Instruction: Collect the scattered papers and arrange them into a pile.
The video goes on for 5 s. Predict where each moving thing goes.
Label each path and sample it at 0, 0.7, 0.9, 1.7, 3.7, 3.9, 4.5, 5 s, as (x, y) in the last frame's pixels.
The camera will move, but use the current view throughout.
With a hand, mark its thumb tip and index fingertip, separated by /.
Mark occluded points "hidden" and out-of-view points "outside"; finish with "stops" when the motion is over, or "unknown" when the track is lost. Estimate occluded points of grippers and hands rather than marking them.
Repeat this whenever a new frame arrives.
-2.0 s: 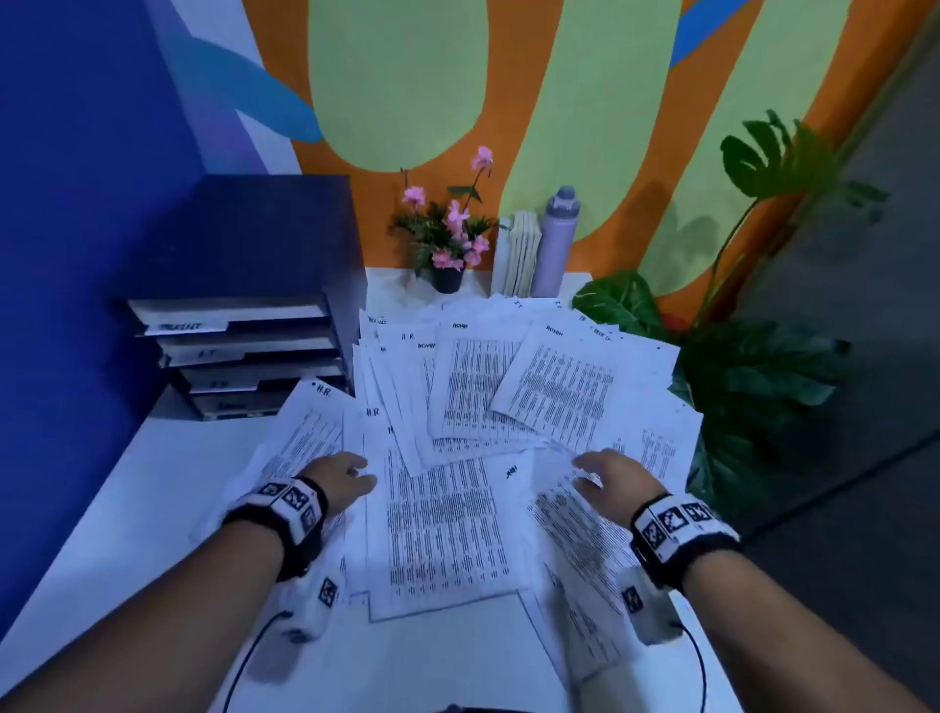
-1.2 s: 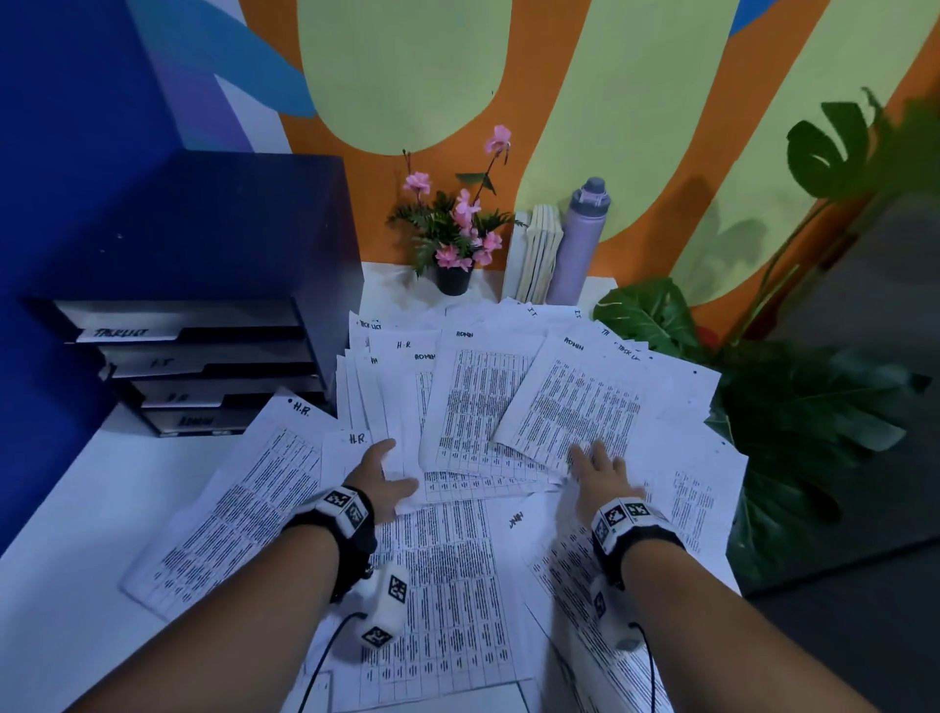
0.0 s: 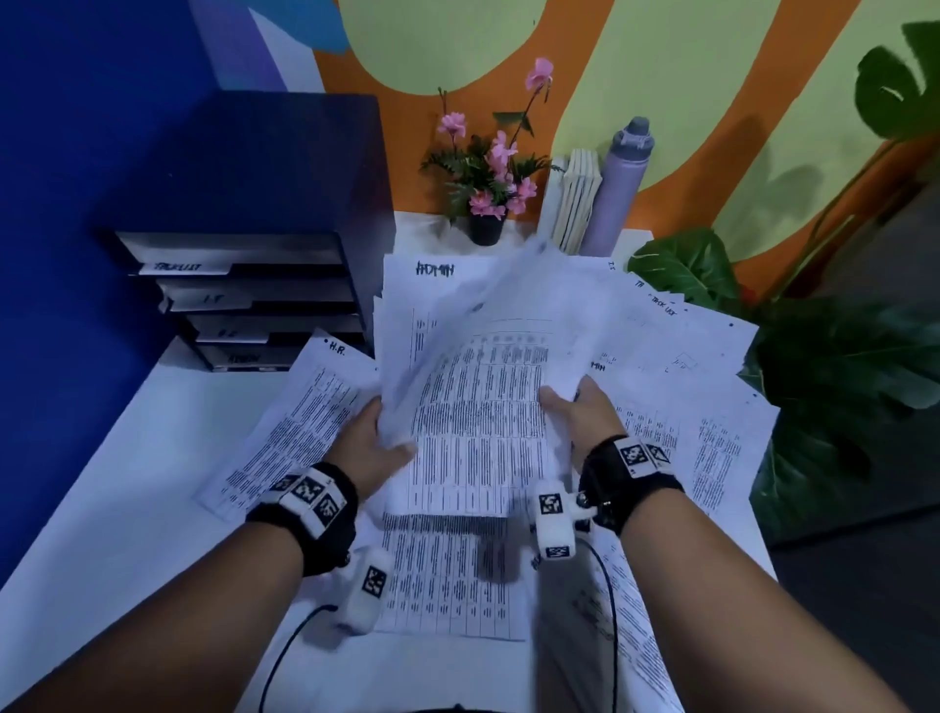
stack of printed papers marked ADMIN: (477, 397) (490, 520) (564, 554) (548, 406) (573, 478) (594, 453) (501, 455) (523, 378)
left hand: (416, 441)/(404, 406) (292, 470)/(272, 425) (303, 474)/(244, 431) (345, 516)/(342, 497) (337, 449)/(334, 402) (290, 409)/(292, 385) (416, 443)/(404, 422) (423, 413)/(392, 394)
right hand: (531, 382)/(556, 385) (561, 495)/(573, 470) (647, 512)/(648, 501) (622, 415)/(636, 372) (647, 467)/(673, 449) (667, 437)/(662, 447) (625, 388)/(585, 397) (606, 400)/(621, 361)

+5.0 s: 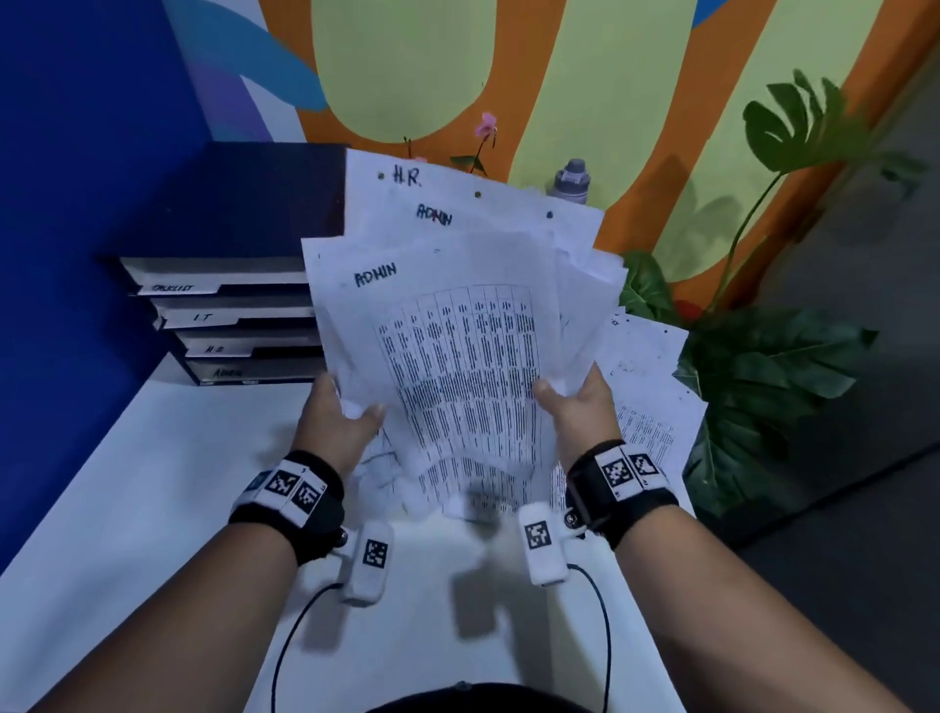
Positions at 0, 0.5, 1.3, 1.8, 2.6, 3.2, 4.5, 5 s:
stack of printed papers marked ADMIN: (458, 360) (465, 417) (457, 414) (458, 423) (452, 408) (288, 471) (188, 504) (188, 504)
stack of printed papers marked H.R.: (459, 344) (459, 344) (459, 344) (459, 344) (459, 344) (459, 344) (521, 362) (510, 404)
left hand: (382, 401)/(356, 386) (401, 415)/(384, 374) (386, 428)/(375, 368) (358, 319)/(355, 340) (378, 409)/(375, 374) (217, 487)/(214, 493) (402, 437)/(368, 392) (387, 515)/(389, 465)
right hand: (535, 384)/(545, 350) (531, 393)/(560, 337) (522, 428)/(524, 376) (521, 439)/(523, 403) (505, 422)/(515, 385) (397, 440)/(407, 417) (601, 458)/(623, 417) (607, 514)/(586, 485)

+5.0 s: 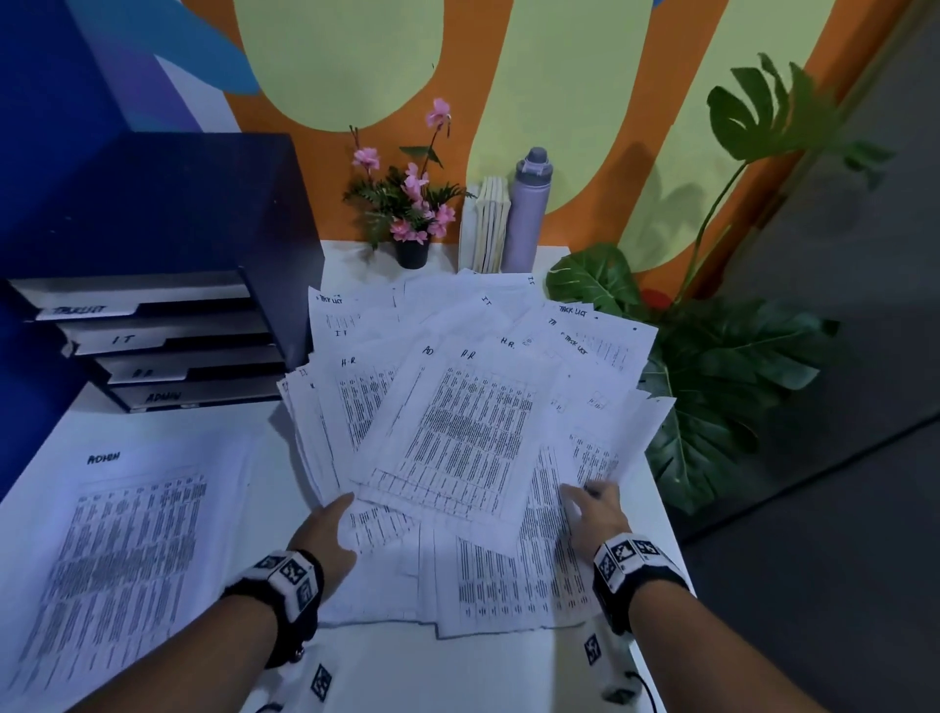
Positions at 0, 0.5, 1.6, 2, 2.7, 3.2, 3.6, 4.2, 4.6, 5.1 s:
stack of printed papers marked H.R.: (467, 448) (445, 507) (477, 513) (504, 427) (337, 457) (415, 395) (449, 451) (415, 516) (340, 497) (391, 574)
stack of printed papers marked TASK LIST: (595, 375) (589, 432) (587, 419) stops
left hand: (348, 548)/(349, 491) (342, 577)/(333, 593) (357, 538)/(317, 477) (310, 524)/(320, 489) (267, 449)/(248, 351) (290, 390)/(299, 393) (388, 466)/(380, 475) (349, 542)/(342, 542) (256, 509)/(253, 432) (347, 503)/(333, 492)
right hand: (581, 527)/(559, 497) (587, 563)/(579, 548) (560, 513)/(569, 518) (567, 445)/(565, 432) (586, 490)/(592, 474) (561, 531)/(540, 486) (585, 523)/(604, 502) (555, 473)/(554, 457) (588, 321)/(582, 318) (473, 442)/(477, 438)

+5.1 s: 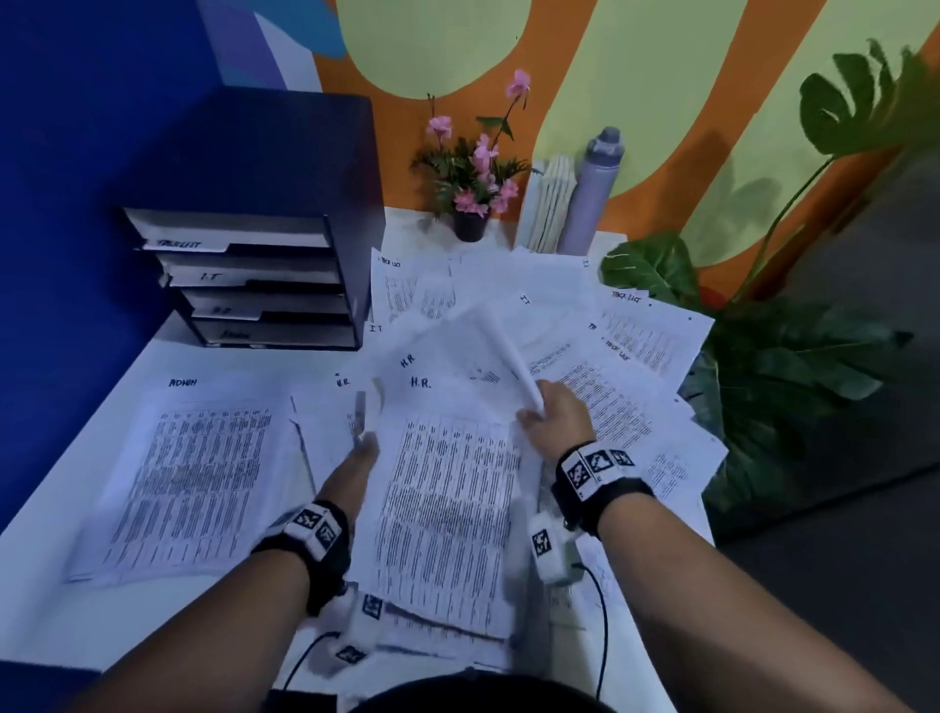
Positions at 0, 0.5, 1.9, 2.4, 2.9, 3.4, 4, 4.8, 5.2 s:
stack of printed papers marked H.R.: (445, 507) (431, 492) (437, 498) (443, 492) (428, 433) (420, 382) (469, 491) (465, 394) (458, 381)
left hand: (400, 446)/(385, 438) (381, 477)/(363, 462) (373, 484)/(368, 492) (378, 487)/(362, 490) (355, 430)/(376, 412) (338, 381)/(333, 363) (405, 480)/(378, 432) (423, 407)/(401, 375) (384, 303)/(380, 302)
right hand: (522, 406)/(526, 403) (565, 354)/(564, 373) (521, 465)/(529, 465) (570, 470)/(553, 442) (586, 464)/(571, 449) (575, 456)/(564, 451) (518, 471)/(541, 444) (536, 371)/(581, 304) (553, 357)/(525, 293)

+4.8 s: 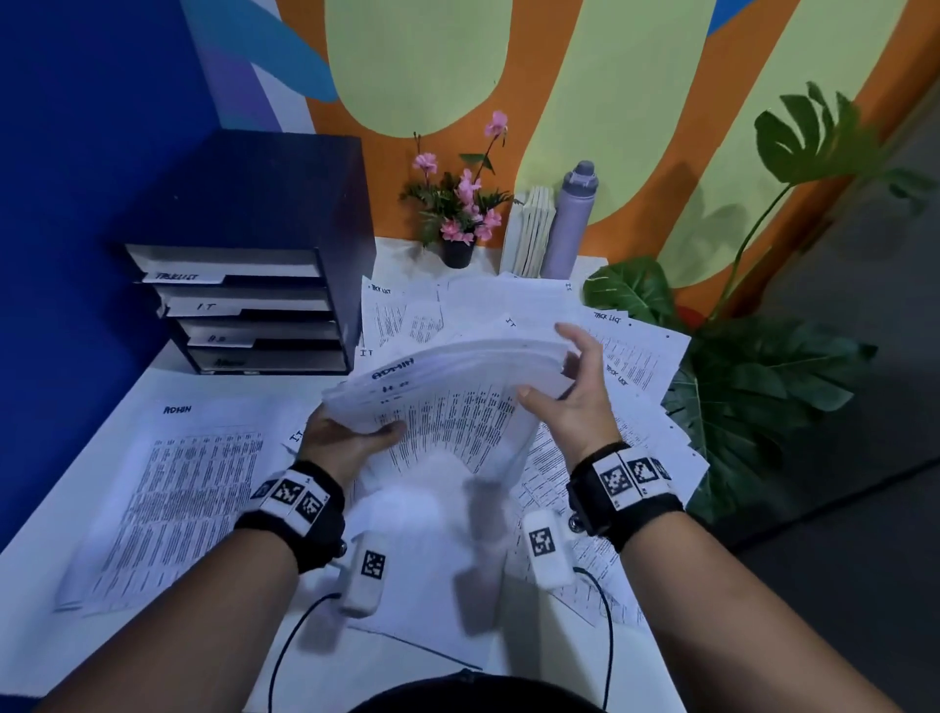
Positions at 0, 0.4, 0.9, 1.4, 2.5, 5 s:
stack of printed papers marked H.R.: (448, 412) (440, 400) (432, 393) (433, 401) (312, 453) (176, 500)
stack of printed papers marked TASK LIST: (639, 426) (639, 426) (639, 426) (639, 426) (639, 426) (533, 406)
left hand: (409, 426)/(388, 396) (368, 328)/(365, 327) (357, 337)/(330, 314) (368, 407)/(368, 388) (235, 482)/(228, 455) (384, 551)/(333, 487)
right hand: (514, 388)/(553, 324) (530, 375)/(502, 316) (500, 389)/(522, 325) (500, 409)/(500, 364) (366, 460)/(385, 410) (564, 443)/(589, 441)

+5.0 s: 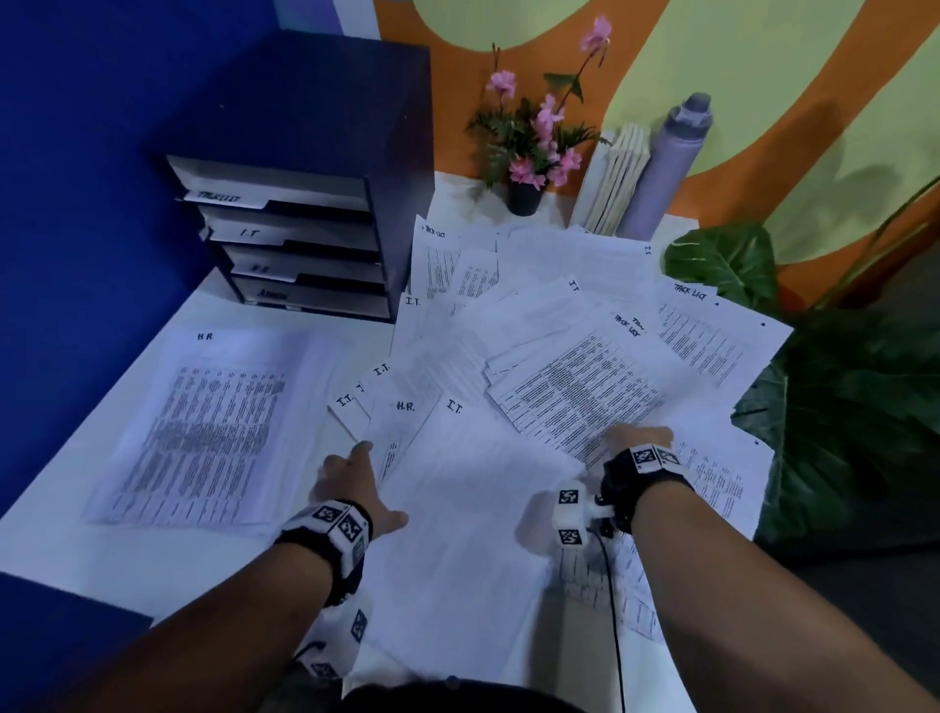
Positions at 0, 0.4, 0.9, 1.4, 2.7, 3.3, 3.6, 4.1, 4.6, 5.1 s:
stack of printed papers marked TASK LIST: (587, 385) (597, 311) (474, 453) (460, 434) (593, 416) (625, 526) (583, 519) (560, 379) (519, 367) (481, 384)
left hand: (407, 515)/(363, 441) (394, 493)/(364, 421) (380, 448)/(368, 439) (378, 452)/(368, 447) (529, 367)/(509, 360) (545, 474)/(527, 469) (524, 470)/(505, 428) (473, 369)/(474, 335) (427, 360)/(434, 334) (421, 326)/(390, 304)
right hand: (616, 431)/(646, 432) (658, 334)/(661, 334) (541, 442)/(542, 458) (523, 416)/(546, 387) (671, 417)/(677, 403) (703, 526)/(708, 512) (640, 497)/(646, 487) (627, 373)/(656, 352) (566, 398)/(618, 356) (551, 379)/(590, 323)

